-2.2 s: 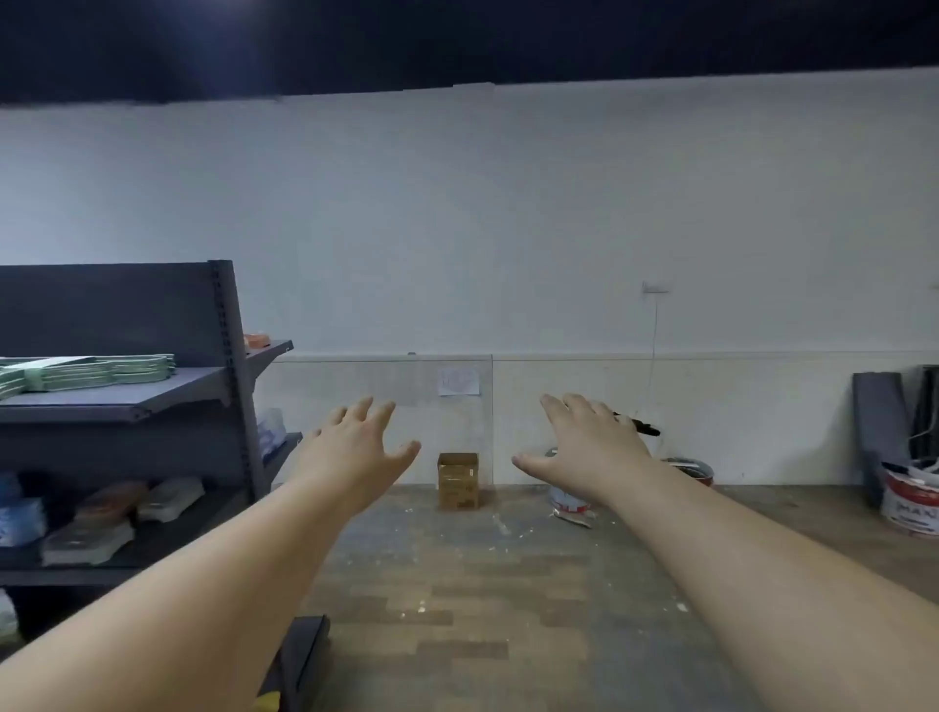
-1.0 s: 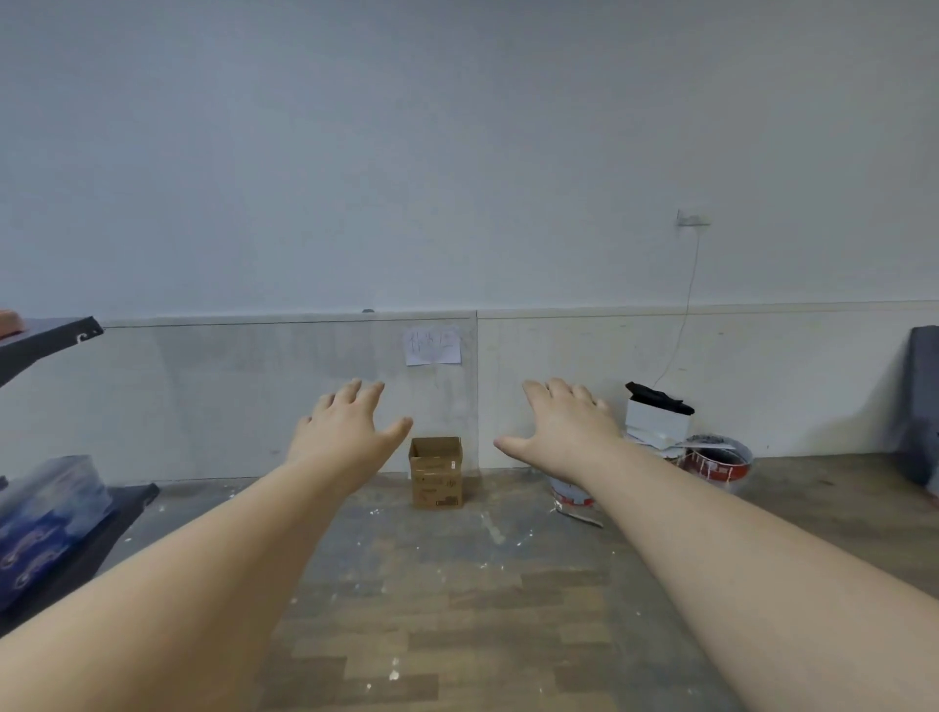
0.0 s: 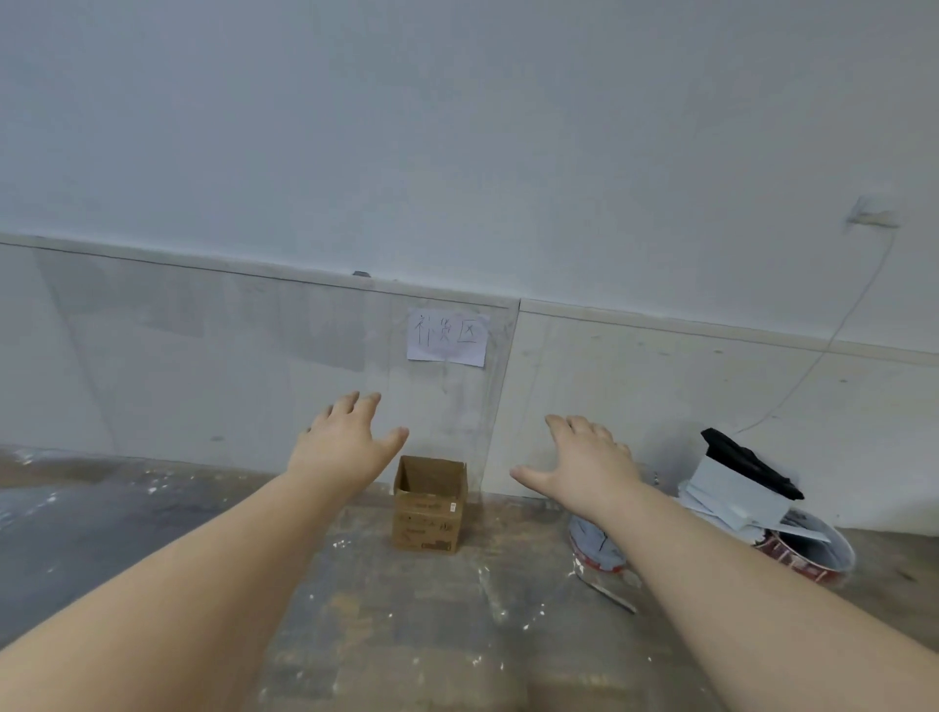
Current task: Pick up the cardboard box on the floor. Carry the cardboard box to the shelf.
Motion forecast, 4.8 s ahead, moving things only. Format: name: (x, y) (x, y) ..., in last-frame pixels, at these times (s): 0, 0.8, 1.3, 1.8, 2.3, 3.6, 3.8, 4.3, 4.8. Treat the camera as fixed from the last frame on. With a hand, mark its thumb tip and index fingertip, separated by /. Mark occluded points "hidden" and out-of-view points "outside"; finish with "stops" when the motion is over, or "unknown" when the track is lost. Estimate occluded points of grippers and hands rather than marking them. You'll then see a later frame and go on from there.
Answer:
open brown cardboard box: (428, 504) (428, 504) (428, 504) (428, 504) (432, 504) (440, 442) (443, 412) (446, 385) (455, 381)
white and gold detergent pouch: hidden hidden (432, 482) (432, 482) (431, 481) (441, 415) (444, 387) (446, 361) (467, 365)
left hand: (403, 420)/(375, 385) (437, 359)/(418, 351) (413, 386)/(401, 390) (410, 434)/(399, 439) (408, 474)/(401, 476) (403, 410)/(405, 415) (405, 382)/(407, 385) (400, 350)/(403, 352) (409, 348)/(412, 347)
right hand: (510, 464)/(547, 418) (483, 380)/(499, 372) (460, 400)/(477, 402) (454, 447)/(465, 453) (456, 487)/(465, 490) (475, 421)/(475, 425) (480, 393)/(479, 395) (486, 364)/(486, 370) (510, 364)/(509, 364)

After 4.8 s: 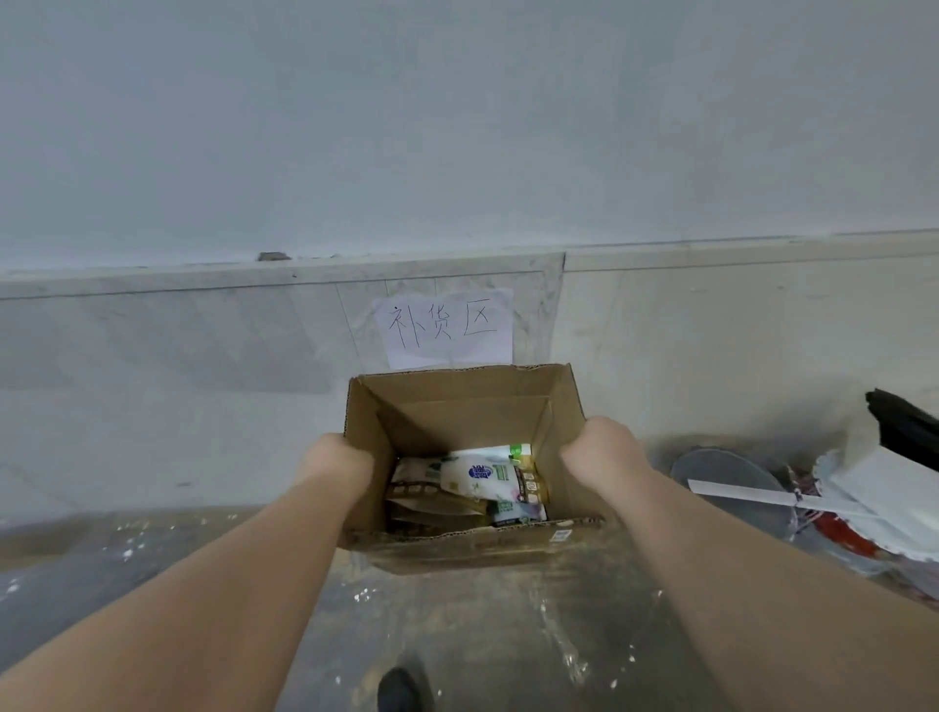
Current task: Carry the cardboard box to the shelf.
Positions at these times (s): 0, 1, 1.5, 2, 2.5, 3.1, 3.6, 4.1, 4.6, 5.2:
open brown cardboard box: (467, 464) outside hidden hidden hidden hidden hidden hidden hidden hidden
white and gold detergent pouch: (484, 479) outside hidden hidden hidden hidden hidden hidden hidden hidden
left hand: (357, 458)/(361, 464) outside unknown
right hand: (575, 451)/(573, 456) outside unknown

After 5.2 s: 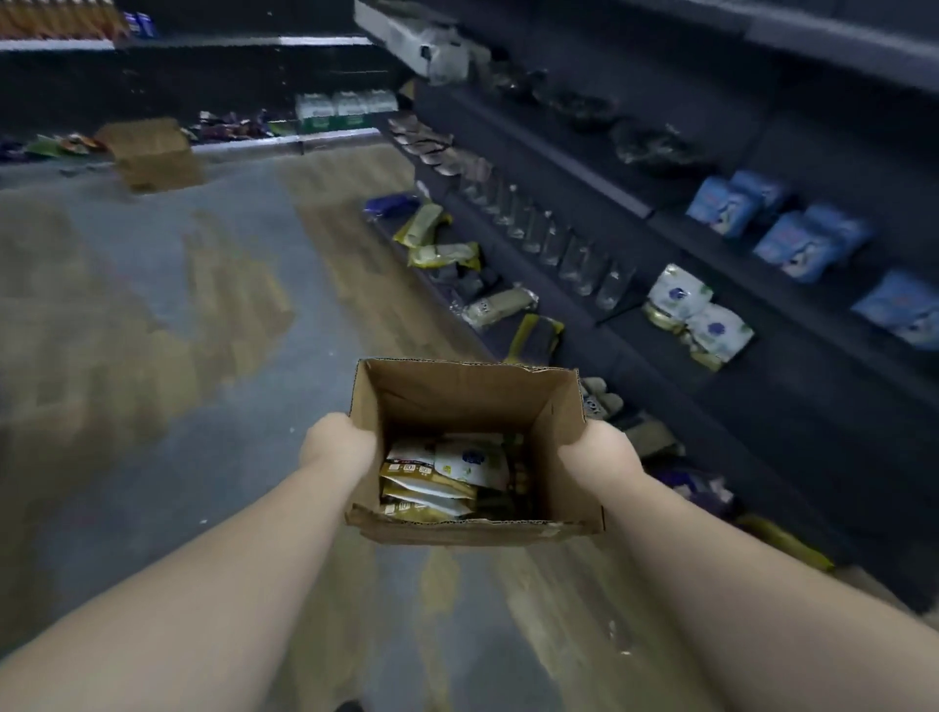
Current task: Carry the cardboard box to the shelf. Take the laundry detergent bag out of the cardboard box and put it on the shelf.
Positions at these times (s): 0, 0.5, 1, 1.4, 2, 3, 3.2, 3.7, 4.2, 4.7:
open brown cardboard box: (469, 451) (589, 442) (625, 441) (601, 452) (598, 477) (578, 497) stops
white and gold detergent pouch: (472, 462) (576, 476) (602, 480) (588, 491) (587, 505) (570, 519) (568, 517) (568, 517) (562, 521) (582, 494)
white and gold detergent pouch: hidden hidden (581, 432) (571, 436) (576, 460) (560, 484) stops
left hand: (359, 439)/(361, 442) (503, 402)/(501, 403) (560, 403)/(556, 409) (558, 413)/(553, 419) (558, 442)/(552, 446) (559, 464)/(554, 460) (571, 454)/(573, 443) (558, 498)/(560, 499) (543, 507)/(547, 503) (570, 487)/(567, 485)
right hand: (566, 441)/(565, 450) (679, 491)/(671, 492) (687, 502)/(685, 501) (646, 508)/(649, 517) (635, 523)/(634, 529) (608, 523)/(616, 532) (605, 516)/(621, 505) (569, 535)/(575, 527) (565, 541)/(575, 528) (591, 504)/(586, 505)

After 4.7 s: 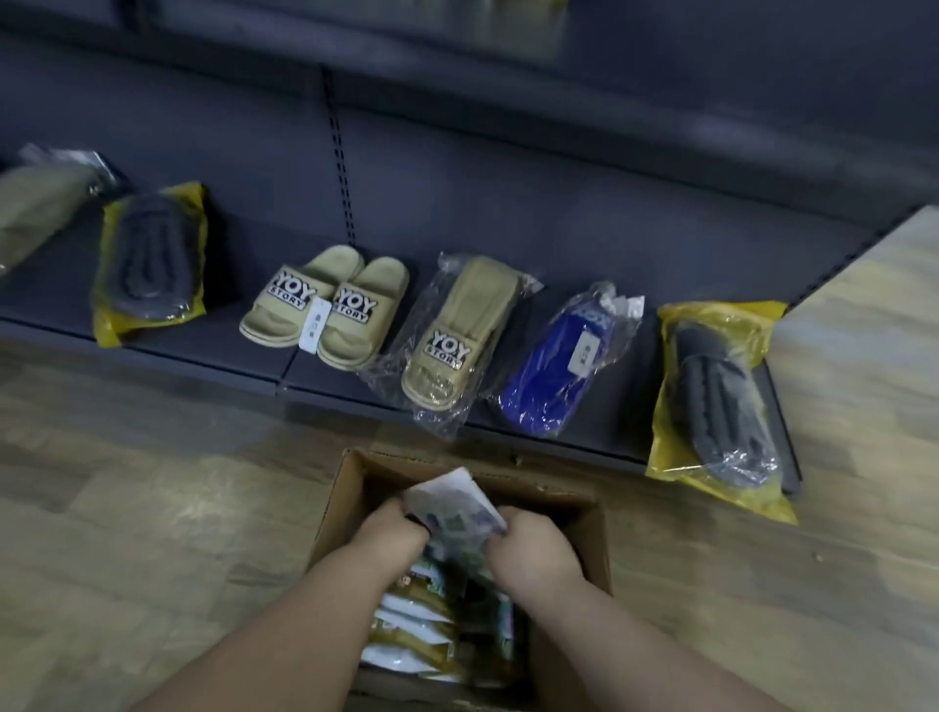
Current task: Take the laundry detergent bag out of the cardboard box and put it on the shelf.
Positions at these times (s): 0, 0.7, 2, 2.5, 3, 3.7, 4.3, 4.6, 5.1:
white and gold detergent pouch: (456, 517) outside outside outside outside stops
white and gold detergent pouch: (410, 554) (410, 554) (410, 554) (410, 554) (410, 554) (410, 554) (417, 563) (420, 567) (432, 570)
left hand: (422, 518)/(414, 511) outside outside outside outside (519, 303)/(521, 303) (442, 532)/(439, 534) (405, 576)/(400, 560) (414, 549)/(398, 543)
right hand: (494, 532)/(481, 536) (672, 31)/outside (742, 22)/outside (702, 23)/outside outside (529, 351)/(523, 362) (437, 570)/(441, 564) (434, 571)/(462, 571) (450, 565)/(450, 565)

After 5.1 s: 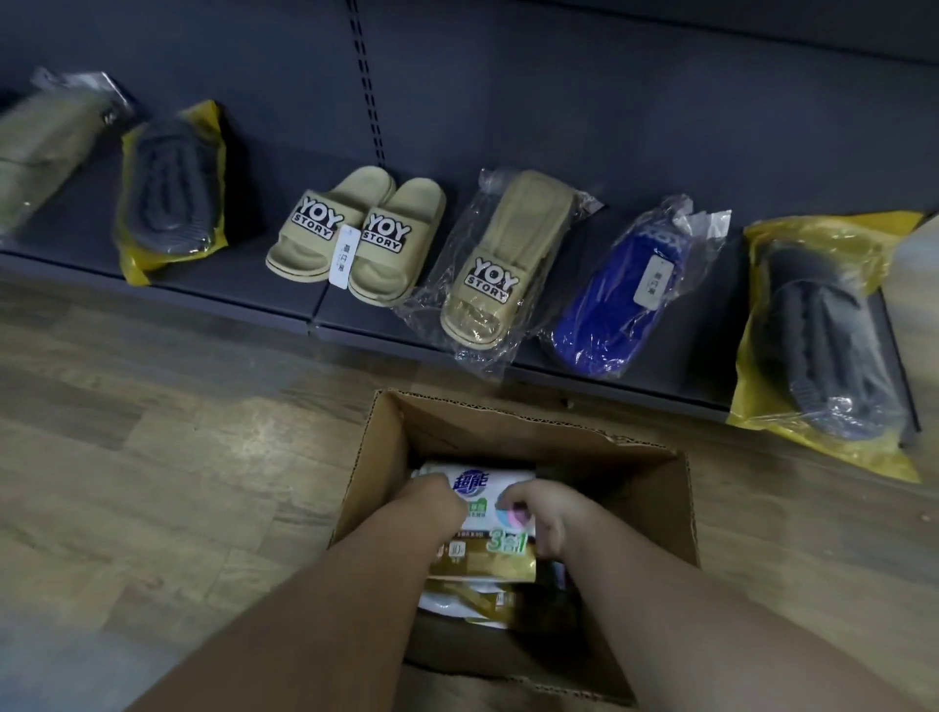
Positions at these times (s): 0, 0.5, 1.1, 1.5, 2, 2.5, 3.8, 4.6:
white and gold detergent pouch: (478, 520) (512, 510) outside hidden outside outside outside outside
left hand: (458, 497)/(441, 489) (487, 409)/(447, 434) outside unknown
right hand: (497, 515)/(497, 515) (540, 510)/(544, 494) (846, 26)/outside outside outside outside outside (506, 508)/(502, 523)

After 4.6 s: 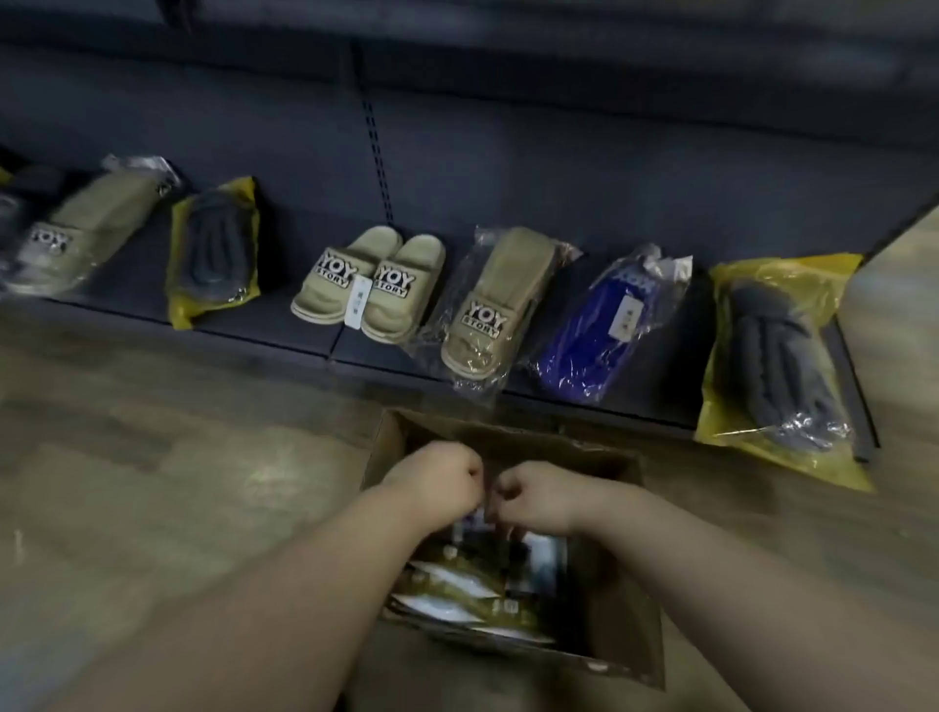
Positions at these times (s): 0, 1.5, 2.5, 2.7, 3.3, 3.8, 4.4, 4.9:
white and gold detergent pouch: (467, 540) (484, 500) outside outside outside outside stops
left hand: (482, 477)/(489, 493) (469, 433)/(462, 434) outside outside outside outside outside (575, 233)/(580, 248)
right hand: (494, 508)/(491, 522) (512, 502)/(510, 484) outside outside outside outside outside (617, 291)/(601, 312)

